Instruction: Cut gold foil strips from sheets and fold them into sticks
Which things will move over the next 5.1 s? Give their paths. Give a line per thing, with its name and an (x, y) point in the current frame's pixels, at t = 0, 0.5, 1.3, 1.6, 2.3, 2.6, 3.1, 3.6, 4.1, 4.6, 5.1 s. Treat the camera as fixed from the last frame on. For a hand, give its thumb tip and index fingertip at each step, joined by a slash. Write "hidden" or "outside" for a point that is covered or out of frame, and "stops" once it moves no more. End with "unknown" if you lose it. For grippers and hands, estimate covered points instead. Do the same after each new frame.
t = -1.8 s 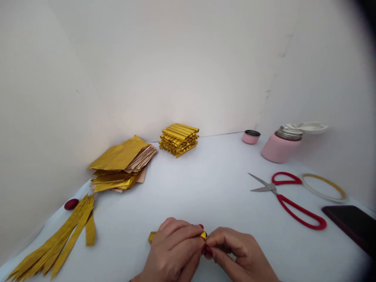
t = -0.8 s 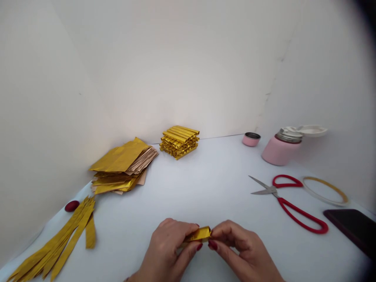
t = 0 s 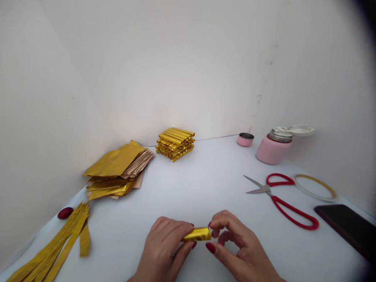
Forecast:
folded gold foil stick: (187, 235) (191, 229) (192, 224) (192, 223) (193, 225) (192, 225) (192, 226) (193, 223) (194, 222) (194, 222) (193, 225)
left hand: (193, 239)/(197, 231) (188, 234)/(193, 226) (167, 232)/(173, 228) (170, 228)/(175, 223) (176, 233)/(181, 226) (177, 228)/(182, 224) (177, 223)/(182, 225) (173, 224)/(180, 223) (176, 229)/(181, 221) (173, 229)/(178, 227) (176, 228)/(182, 226)
right hand: (209, 241)/(208, 232) (212, 221)/(219, 236) (211, 227)/(206, 227) (212, 224)/(206, 223) (211, 227)/(205, 227) (208, 225)/(205, 228) (208, 222)/(204, 228) (217, 215)/(213, 218) (215, 222)/(210, 220) stops

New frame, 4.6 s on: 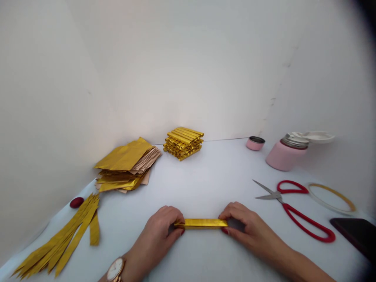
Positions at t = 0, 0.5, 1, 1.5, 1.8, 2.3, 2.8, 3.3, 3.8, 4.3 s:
folded gold foil stick: (202, 222) (201, 225) (201, 226) (198, 225) (197, 225) (198, 216) (199, 218) (199, 217) (201, 218) (199, 212)
left hand: (180, 227)/(186, 226) (184, 227)/(189, 225) (184, 228)/(190, 227) (183, 230)/(187, 221) (182, 226)/(186, 224) (180, 219)/(187, 214) (182, 222)/(188, 217) (177, 215)/(178, 207) (179, 215)/(179, 214) (178, 207)/(175, 205)
right hand: (224, 226)/(221, 225) (223, 227)/(219, 224) (223, 227)/(220, 228) (222, 229)/(218, 228) (221, 227)/(219, 229) (223, 223)/(216, 216) (222, 219)/(216, 216) (228, 210)/(231, 221) (223, 214)/(227, 226) (221, 210)/(226, 221)

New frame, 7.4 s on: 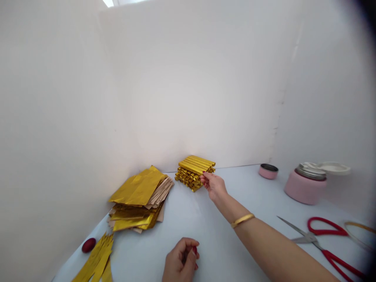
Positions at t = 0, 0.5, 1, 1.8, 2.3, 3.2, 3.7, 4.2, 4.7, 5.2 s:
gold foil sheet with tan paper back: (138, 187) (138, 187) (138, 187) (138, 187) (138, 187) (138, 186) (140, 187) (141, 188) (150, 198) (219, 270)
left hand: (197, 247)/(198, 247) (198, 248)/(199, 247) (198, 249)/(199, 248) (196, 248)/(196, 245) (193, 248)/(193, 243) (160, 184)/(156, 177) (156, 198)/(152, 193) (156, 200)/(154, 194) (150, 230)/(159, 211) (194, 275)/(204, 264)

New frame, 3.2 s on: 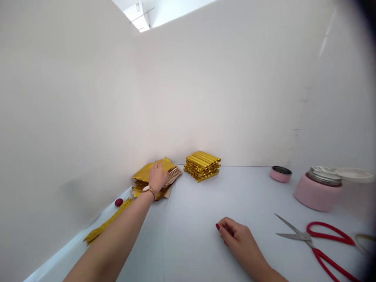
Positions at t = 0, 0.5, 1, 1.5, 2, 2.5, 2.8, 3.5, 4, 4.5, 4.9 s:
gold foil sheet with tan paper back: (153, 170) (155, 172) (156, 173) (160, 177) (202, 233) (197, 234) (194, 248) (216, 263) (213, 262) (214, 237) (210, 236)
left hand: (169, 170)/(167, 164) (165, 182)/(163, 177) (165, 182)/(164, 178) (157, 195)/(164, 185) (182, 227)/(190, 222) (169, 207)/(173, 214) (175, 207)/(174, 220) (212, 259)/(207, 226) (198, 241)/(197, 219) (211, 225)/(210, 207) (193, 219)/(195, 204)
right hand: (219, 225)/(220, 236) (217, 226)/(220, 237) (218, 227)/(220, 237) (219, 226)/(217, 228) (224, 229)/(213, 225) (217, 226)/(216, 242) (212, 233)/(202, 232) (230, 225)/(226, 217) (221, 239)/(218, 218) (223, 226)/(221, 207) (225, 237)/(224, 214)

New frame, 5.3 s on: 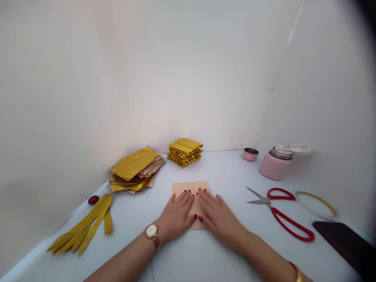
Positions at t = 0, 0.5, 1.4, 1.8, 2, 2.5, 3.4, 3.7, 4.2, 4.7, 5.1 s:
gold foil sheet with tan paper back: (193, 204) (192, 203) (193, 199) (194, 199) (195, 206) (194, 206) (195, 204) (193, 200) (195, 198) (195, 201) (211, 193)
left hand: (196, 215)/(196, 198) (196, 233)/(198, 205) (193, 222)/(197, 225) (190, 218)/(190, 223) (189, 226)/(188, 231) (184, 225)/(188, 220) (205, 264)/(200, 230) (213, 260)/(202, 224) (186, 223)/(193, 224) (191, 214)/(194, 215) (176, 195)/(168, 181)
right hand: (202, 214)/(197, 194) (208, 215)/(203, 197) (206, 223)/(197, 221) (207, 217)/(207, 224) (209, 226)/(210, 232) (213, 225)/(214, 230) (214, 219)/(216, 224) (204, 223)/(196, 206) (206, 234)/(197, 209) (210, 213)/(201, 211) (221, 192)/(211, 193)

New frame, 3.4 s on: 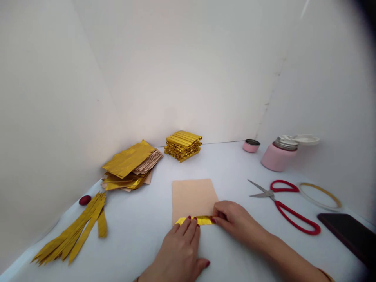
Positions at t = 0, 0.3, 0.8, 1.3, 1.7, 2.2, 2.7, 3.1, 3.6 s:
gold foil sheet with tan paper back: (195, 201) (194, 197) (196, 196) (195, 199) (214, 191) (202, 199) (202, 199) (199, 199) (196, 201)
left hand: (207, 264)/(201, 228) (216, 261)/(203, 222) (187, 222)/(194, 223) (192, 214)/(195, 214) (175, 194)/(166, 178) (184, 199)/(182, 209) (184, 198)/(183, 206) (160, 188)/(163, 184) (219, 259)/(203, 215)
right hand: (216, 216)/(218, 222) (205, 222)/(196, 203) (208, 233)/(198, 207) (212, 211)/(202, 209) (224, 190)/(213, 190) (219, 193)/(209, 192) (218, 192)/(205, 193) (222, 210)/(206, 204) (206, 233)/(198, 209)

